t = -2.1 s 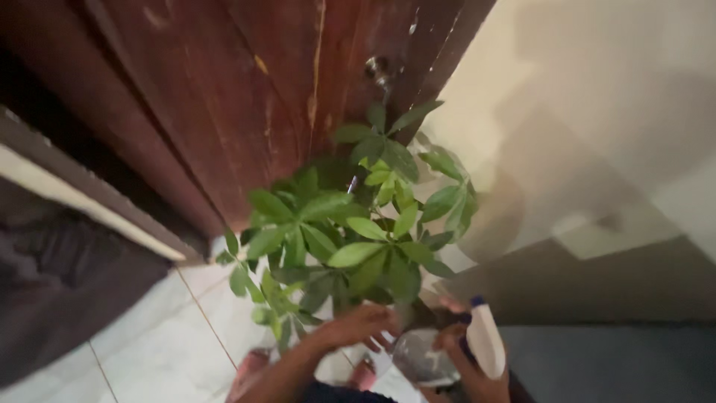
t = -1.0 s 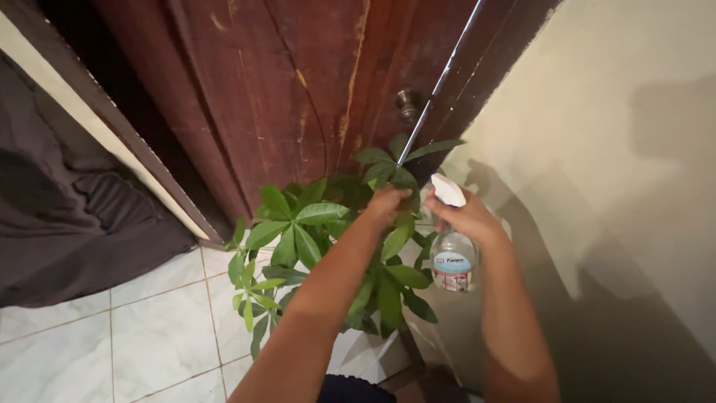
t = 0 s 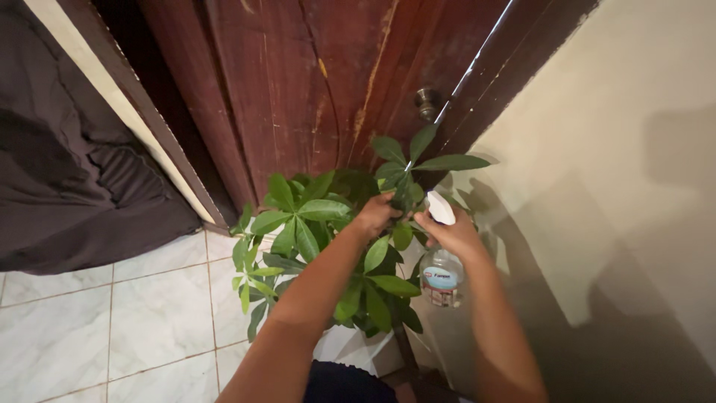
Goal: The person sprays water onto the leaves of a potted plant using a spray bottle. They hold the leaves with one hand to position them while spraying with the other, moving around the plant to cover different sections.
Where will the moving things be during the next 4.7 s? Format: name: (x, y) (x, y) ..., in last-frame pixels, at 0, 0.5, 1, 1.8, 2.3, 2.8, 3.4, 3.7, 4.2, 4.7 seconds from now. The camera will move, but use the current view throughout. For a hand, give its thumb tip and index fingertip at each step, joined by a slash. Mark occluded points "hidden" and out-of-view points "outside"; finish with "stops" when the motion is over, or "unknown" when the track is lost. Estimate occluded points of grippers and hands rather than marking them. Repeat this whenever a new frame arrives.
clear spray bottle with white trigger head: (441, 259) (448, 259) (449, 263) (448, 270) (445, 275) (444, 277) (446, 271) (447, 262) (459, 258) (458, 252)
left hand: (402, 213)/(408, 198) (408, 201)/(413, 200) (413, 213)/(411, 203) (417, 212)/(425, 198) (405, 187)/(413, 196) (409, 215)/(416, 196) (402, 194)/(409, 195) (411, 208)/(414, 195) (412, 201)/(416, 187) (422, 195)/(421, 192)
right hand: (418, 215)/(425, 214) (422, 214)/(427, 212) (426, 220)/(432, 221) (427, 228)/(436, 226) (416, 229)/(424, 225) (414, 234)/(423, 228) (422, 225)/(433, 222) (419, 216)/(427, 214) (430, 209)/(440, 199) (425, 204)/(436, 194)

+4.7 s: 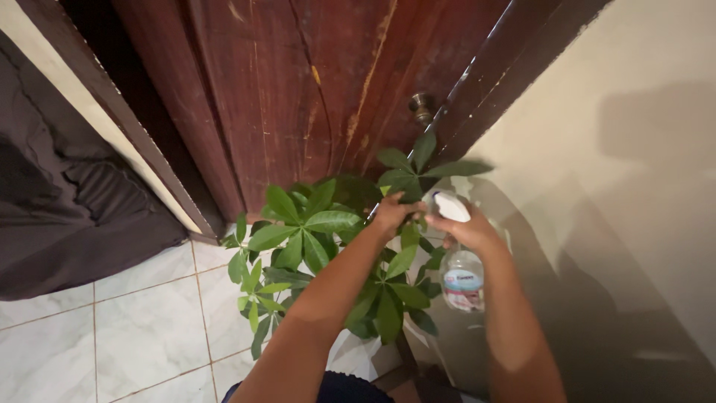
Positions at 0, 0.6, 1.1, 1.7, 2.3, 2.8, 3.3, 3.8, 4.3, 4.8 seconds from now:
left hand: (423, 206)/(420, 202) (419, 194)/(416, 191) (414, 201)/(407, 194) (389, 177)/(373, 173) (410, 185)/(397, 183) (404, 191)/(396, 188) (399, 191)/(398, 182) (396, 190)/(396, 184) (393, 196)/(391, 182) (397, 179)/(398, 183)
right hand: (428, 216)/(438, 205) (426, 212)/(442, 204) (433, 211)/(442, 205) (435, 204)/(441, 204) (426, 205)/(433, 205) (428, 201)/(436, 201) (425, 206)/(436, 206) (426, 210)/(433, 203) (434, 204)/(440, 208) (439, 203)/(445, 210)

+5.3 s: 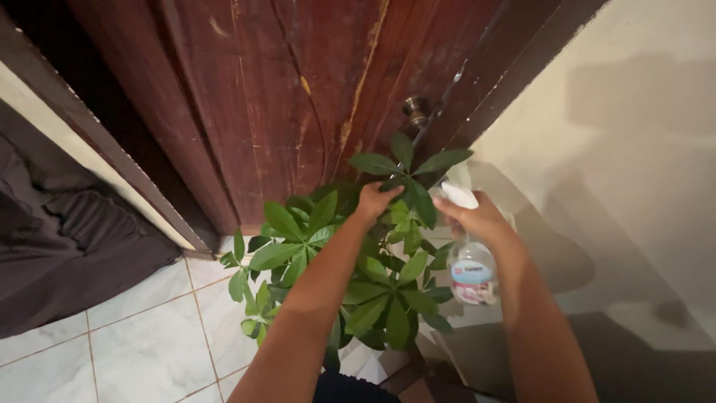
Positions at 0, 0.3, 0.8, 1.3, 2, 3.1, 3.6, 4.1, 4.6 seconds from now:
clear spray bottle with white trigger head: (471, 255) (465, 255) (468, 258) (470, 261) (466, 256) (475, 258) (509, 280) (517, 282) (523, 291)
dark red wooden door: (300, 98) (300, 98) (300, 98) (300, 98) (300, 98) (308, 93) (300, 74) (277, 86) (277, 86)
left hand: (401, 189)/(396, 190) (401, 195)/(393, 183) (398, 196)/(395, 186) (403, 193)/(394, 188) (407, 193)/(402, 194) (309, 85)/(304, 50) (352, 75)/(340, 52) (437, 177)/(431, 175) (437, 219)/(440, 209)
right hand: (436, 200)/(445, 211) (428, 201)/(437, 209) (428, 203)/(438, 210) (426, 206)/(432, 207) (429, 201)/(439, 210) (456, 206)/(454, 205) (485, 226)/(485, 232) (479, 229)/(480, 228) (480, 234)/(481, 233)

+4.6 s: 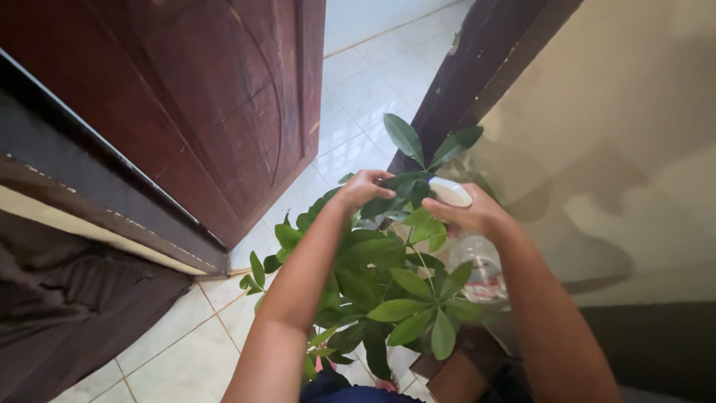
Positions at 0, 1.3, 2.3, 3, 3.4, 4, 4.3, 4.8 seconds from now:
clear spray bottle with white trigger head: (474, 251) (475, 256) (460, 239) (413, 196) (396, 191) (401, 206) (395, 210) (388, 209)
left hand: (393, 194)/(396, 183) (404, 151)/(380, 127) (415, 163)/(416, 154) (359, 120)/(358, 118) (348, 129)/(347, 119) (341, 127)/(338, 109) (334, 120)/(328, 128) (343, 153)/(342, 137)
right hand: (425, 203)/(430, 201) (441, 203)/(448, 193) (427, 175)/(433, 167) (363, 118)/(374, 126) (351, 114)/(364, 110) (351, 141)/(363, 148) (355, 147)/(363, 152) (352, 146)/(359, 155)

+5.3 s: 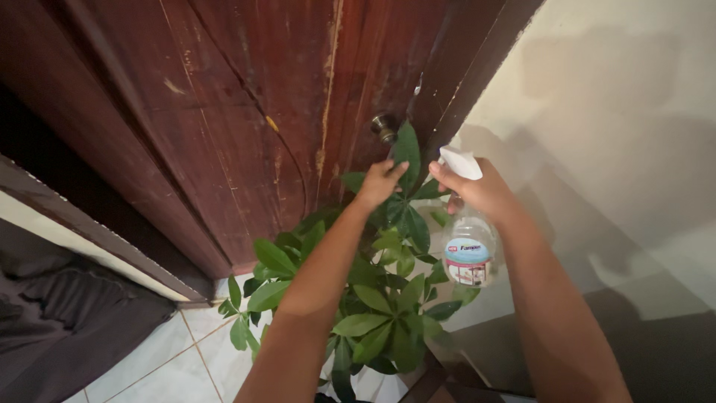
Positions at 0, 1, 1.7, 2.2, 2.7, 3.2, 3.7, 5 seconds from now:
clear spray bottle with white trigger head: (468, 229) (465, 244) (418, 227) (352, 304) (391, 320) (412, 301) (420, 295) (403, 294)
left hand: (406, 168)/(404, 171) (409, 152)/(402, 164) (424, 253)/(431, 196) (379, 256)/(378, 230) (430, 280)/(422, 256) (457, 266)/(446, 244) (469, 264)/(458, 250) (445, 253)/(431, 249)
right hand: (433, 165)/(437, 174) (442, 186)/(443, 191) (382, 181)/(428, 146) (458, 210)/(455, 204) (476, 201)/(457, 192) (490, 199)/(466, 189) (460, 204)/(456, 195) (434, 199)/(435, 194)

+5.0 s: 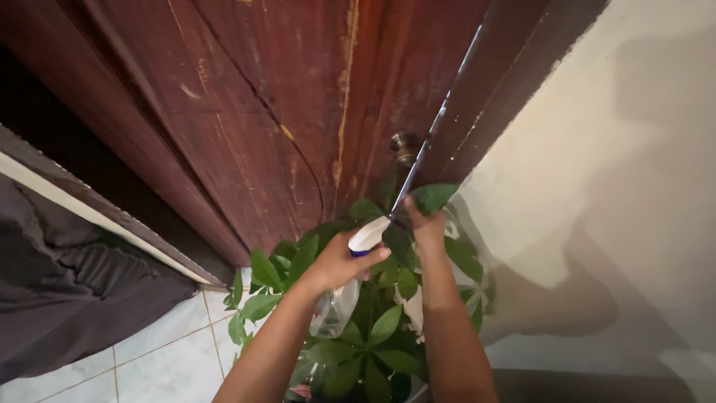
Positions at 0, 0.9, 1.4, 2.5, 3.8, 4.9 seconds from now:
clear spray bottle with white trigger head: (342, 285) (349, 289) (358, 277) (316, 298) (305, 330) (315, 317)
left hand: (387, 252)/(381, 248) (395, 256)/(389, 252) (404, 242)/(399, 230) (356, 262)/(352, 248) (342, 293)/(335, 279) (359, 289)/(351, 277)
right hand: (409, 201)/(413, 198) (401, 208)/(400, 205) (421, 188)/(408, 193) (416, 207)/(408, 205) (420, 231)/(425, 223) (455, 257)/(457, 248)

